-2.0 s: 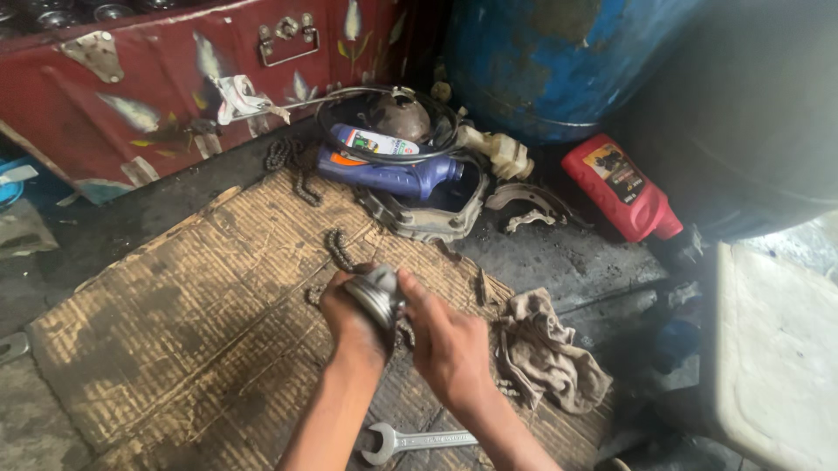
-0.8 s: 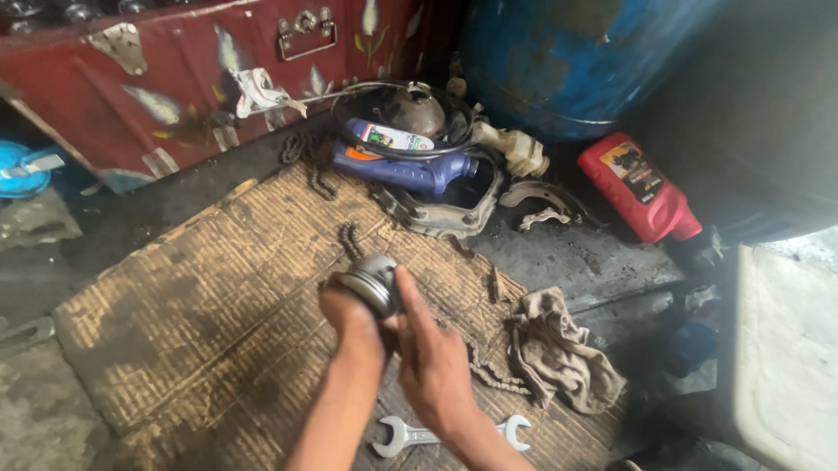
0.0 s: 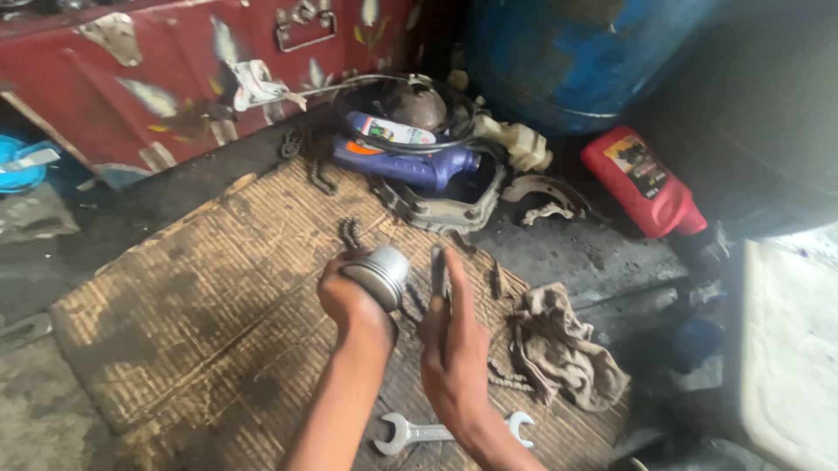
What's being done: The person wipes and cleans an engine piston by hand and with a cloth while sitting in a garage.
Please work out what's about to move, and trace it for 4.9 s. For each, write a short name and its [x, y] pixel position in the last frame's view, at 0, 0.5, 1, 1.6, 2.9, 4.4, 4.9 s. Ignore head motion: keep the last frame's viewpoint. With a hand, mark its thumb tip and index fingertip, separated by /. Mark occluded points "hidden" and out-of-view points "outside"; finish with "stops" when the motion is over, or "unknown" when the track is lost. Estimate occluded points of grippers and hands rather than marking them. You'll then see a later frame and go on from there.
silver engine piston: [378, 276] [362, 281] [412, 301] [388, 288] [402, 272] [420, 264] [447, 271]
grey folded sandpaper strip: [439, 272] [385, 271] [443, 266] [423, 275] [438, 280] [467, 238] [471, 236]
left hand: [352, 259]/[368, 249] [360, 266]/[382, 259] [374, 274]/[394, 273] [352, 271]/[374, 260] [354, 257]/[378, 248] [399, 247]/[421, 236] [408, 249]/[435, 251]
right hand: [438, 308]/[452, 258] [403, 318]/[398, 268] [456, 291]/[445, 236] [428, 305]/[428, 265] [433, 291]/[437, 255] [483, 253]/[474, 247] [480, 263]/[479, 245]

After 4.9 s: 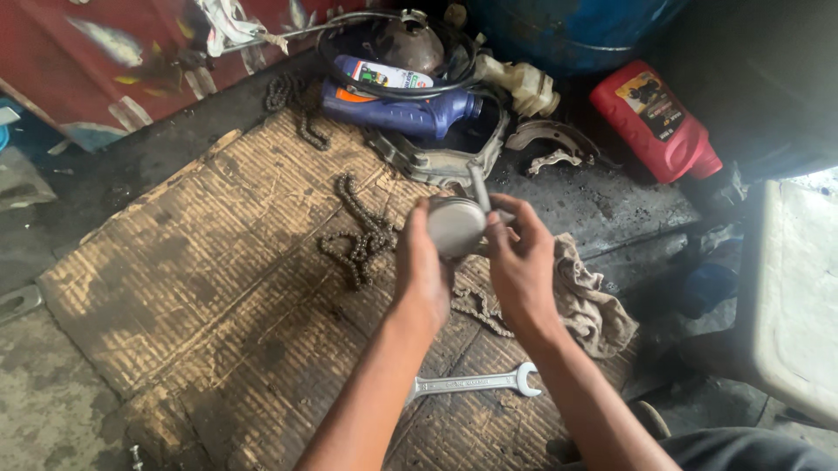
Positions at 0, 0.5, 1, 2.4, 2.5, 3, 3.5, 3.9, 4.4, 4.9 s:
silver engine piston: [454, 228] [399, 224] [373, 233] [380, 240] [388, 242] [390, 244] [385, 244] [393, 250] [402, 252] [395, 245]
grey folded sandpaper strip: [479, 188] [432, 206] [388, 231] [392, 225] [408, 218] [452, 207] [403, 216] [404, 214] [417, 202] [422, 200]
left hand: [411, 204]/[441, 206] [376, 212]/[405, 205] [361, 215]/[391, 206] [358, 226]/[390, 217] [360, 227]/[391, 218] [357, 234]/[394, 208] [367, 221]/[399, 205] [363, 227]/[392, 216] [361, 234]/[389, 225] [361, 227]/[382, 225]
right hand: [490, 217]/[488, 198] [459, 237]/[460, 191] [423, 270]/[401, 225] [425, 269]/[413, 212] [438, 262]/[428, 204] [466, 245]/[468, 195] [441, 260]/[421, 206] [451, 258]/[420, 203] [457, 250]/[432, 193] [451, 246]/[438, 195]

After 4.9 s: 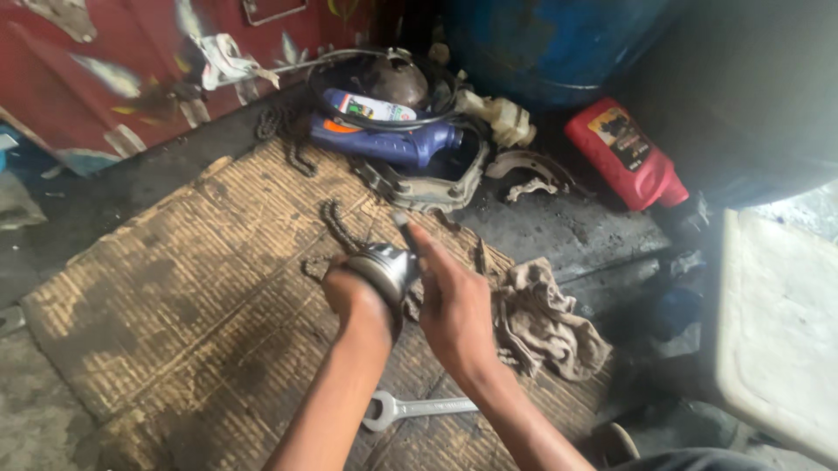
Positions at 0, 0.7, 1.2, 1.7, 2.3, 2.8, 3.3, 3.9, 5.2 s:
silver engine piston: [384, 271] [399, 273] [371, 270] [388, 273] [370, 269] [391, 266] [399, 282] [402, 272] [383, 270]
grey folded sandpaper strip: [405, 229] [428, 240] [393, 250] [412, 252] [399, 267] [421, 270] [444, 258] [443, 269] [448, 243]
left hand: [351, 253]/[371, 252] [371, 250]/[399, 241] [353, 253]/[379, 247] [358, 257]/[384, 252] [337, 257]/[362, 249] [358, 255]/[383, 250] [364, 264]/[388, 260] [362, 255]/[386, 248] [342, 256]/[371, 241]
right hand: [431, 272]/[418, 225] [436, 262]/[429, 247] [417, 298]/[409, 242] [421, 299]/[429, 234] [412, 310]/[414, 258] [428, 303]/[432, 239] [445, 270]/[450, 232] [441, 296]/[451, 265] [454, 267]/[452, 232]

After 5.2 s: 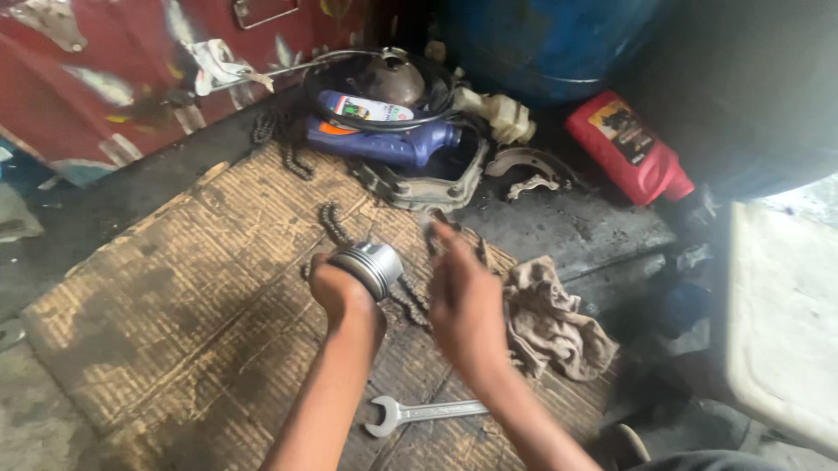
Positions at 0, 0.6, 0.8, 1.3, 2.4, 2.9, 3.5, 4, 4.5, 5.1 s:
silver engine piston: [368, 268] [382, 279] [392, 280] [385, 253] [393, 234] [397, 228] [388, 228] [414, 227] [523, 258] [486, 256]
grey folded sandpaper strip: [432, 239] [426, 249] [519, 210] [742, 298] [794, 331] stops
dirty beige cloth: [554, 321] [554, 321] [554, 321] [554, 321] [651, 250] [542, 234] [519, 242] [513, 276] [533, 278] [490, 288]
left hand: [325, 255]/[355, 239] [346, 256]/[364, 246] [357, 250]/[373, 245] [346, 246]/[372, 243] [351, 221]/[379, 216] [351, 215]/[379, 219] [338, 218]/[384, 212] [365, 214]/[395, 211] [476, 246]/[462, 220] [452, 259]/[495, 256]
right hand: [439, 264]/[437, 228] [433, 262]/[426, 236] [526, 228]/[528, 209] [745, 308]/[756, 295] [628, 222]/[624, 197] [638, 211]/[559, 211] [556, 229]/[531, 225] [529, 219]/[485, 223] [570, 218]/[520, 222] [522, 220]/[497, 247]

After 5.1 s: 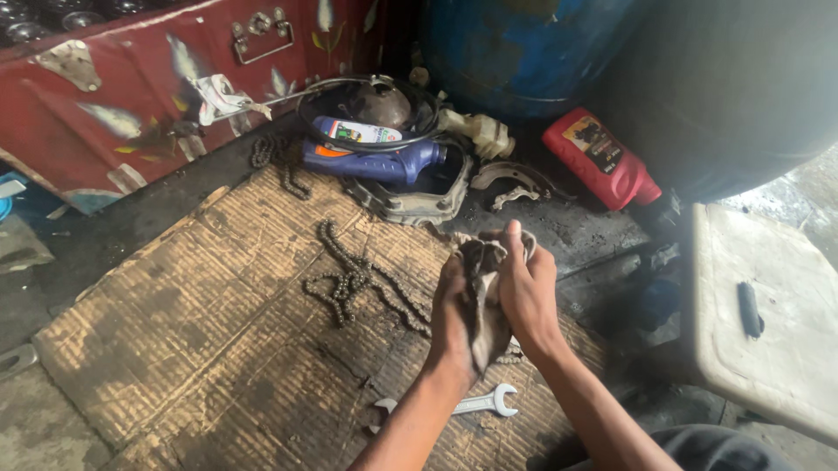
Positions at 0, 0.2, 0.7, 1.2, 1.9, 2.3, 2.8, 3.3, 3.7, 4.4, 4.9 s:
silver engine piston: [482, 262] [491, 258] hidden hidden hidden [470, 308] [449, 297] [429, 286] [379, 262] [383, 252] [414, 256]
dirty beige cloth: [487, 290] [495, 285] [448, 283] [481, 290] [468, 268] [510, 281] [430, 271] [502, 260] [552, 250] [501, 241] [465, 246]
left hand: [451, 265]/[490, 261] [461, 265]/[488, 259] [426, 277]/[461, 264] [448, 267]/[483, 264] [443, 275]/[474, 277] [424, 265]/[480, 270] [418, 255]/[441, 253] [388, 248]/[440, 243] [340, 257]/[378, 239] [352, 247]/[379, 239] [459, 258]/[464, 254]
right hand: [513, 227]/[492, 253] [518, 223]/[505, 245] [438, 289]/[445, 249] [514, 237]/[506, 265] [466, 264]/[467, 261] [530, 243]/[502, 252] [441, 284]/[443, 245] [548, 234]/[520, 240] [596, 225]/[570, 221] [542, 232]/[513, 227] [490, 249]/[485, 234]

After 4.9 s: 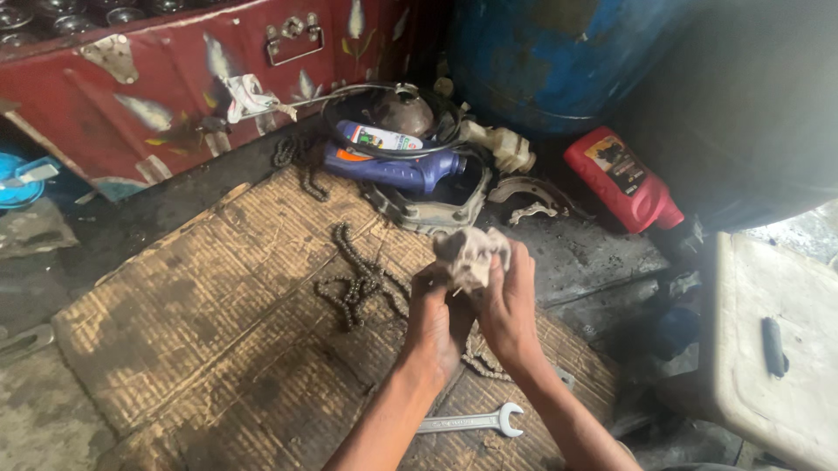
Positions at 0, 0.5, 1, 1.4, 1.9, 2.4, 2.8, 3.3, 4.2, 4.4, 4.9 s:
silver engine piston: [418, 264] [452, 271] [443, 245] [459, 246] [500, 291] [464, 275] [426, 267] [417, 277] [417, 269] [469, 296] [474, 306]
dirty beige cloth: [470, 256] [524, 265] [526, 269] [526, 266] [512, 239] [509, 265] [508, 269] [506, 269] [444, 253] [471, 248] [506, 274]
left hand: [463, 267]/[469, 264] [454, 262]/[432, 248] [471, 260]/[433, 216] [480, 266]/[443, 208] [501, 289]/[501, 244] [449, 271]/[465, 241] [403, 257]/[439, 237] [390, 255]/[438, 237] [386, 253]/[424, 242] [443, 269]/[476, 265] [450, 266]/[477, 267]
right hand: [495, 260]/[491, 245] [553, 257]/[531, 255] [555, 259]/[525, 261] [556, 254]/[531, 249] [529, 249]/[527, 205] [523, 252]/[509, 250] [525, 247]/[511, 247] [523, 247]/[511, 248] [474, 277]/[467, 255] [480, 257]/[471, 232] [529, 253]/[500, 251]

